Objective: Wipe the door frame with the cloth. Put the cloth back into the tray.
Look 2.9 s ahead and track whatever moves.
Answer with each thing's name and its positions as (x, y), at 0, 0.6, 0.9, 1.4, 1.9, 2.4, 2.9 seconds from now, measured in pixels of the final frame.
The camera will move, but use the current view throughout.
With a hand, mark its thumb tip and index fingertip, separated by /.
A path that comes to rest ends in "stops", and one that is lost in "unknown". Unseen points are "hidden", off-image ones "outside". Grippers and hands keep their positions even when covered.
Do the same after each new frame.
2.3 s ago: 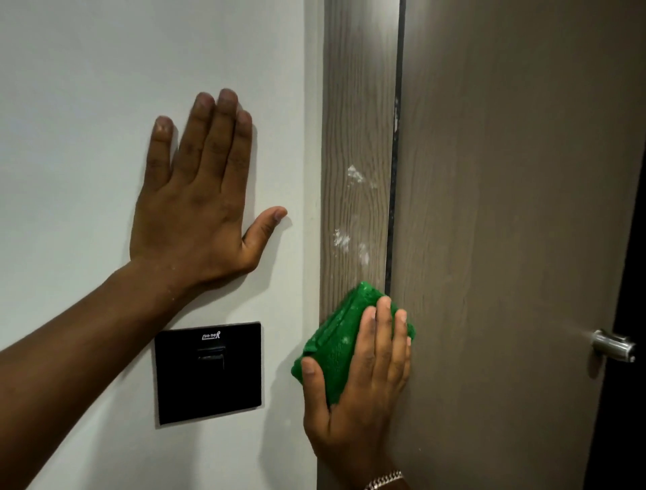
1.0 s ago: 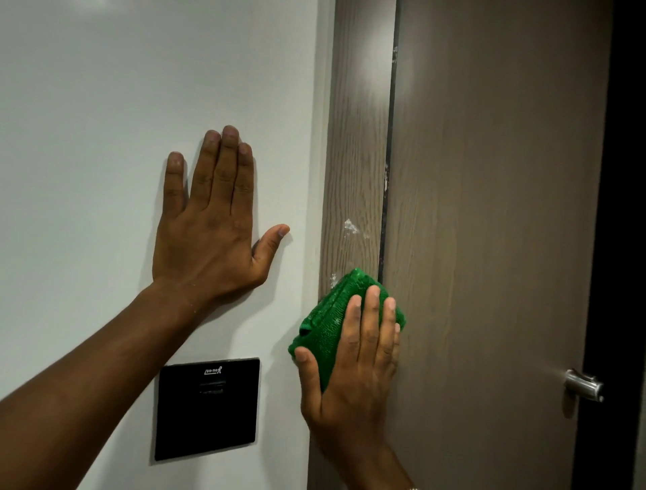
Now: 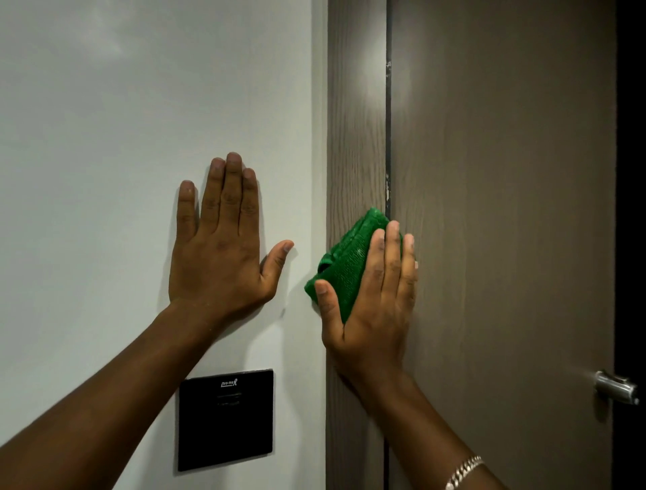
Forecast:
green cloth: (357, 264) (353, 234) (346, 237) (343, 198) (354, 389) outside outside
left hand: (286, 237)/(243, 165) (283, 237)/(240, 167) (282, 237)/(239, 168) (276, 234)/(239, 171) (349, 403)/(329, 371) outside outside
right hand: (325, 281)/(381, 238) (322, 251)/(378, 207) (323, 245)/(371, 201) (314, 215)/(360, 161) (363, 431)/(359, 351) outside outside

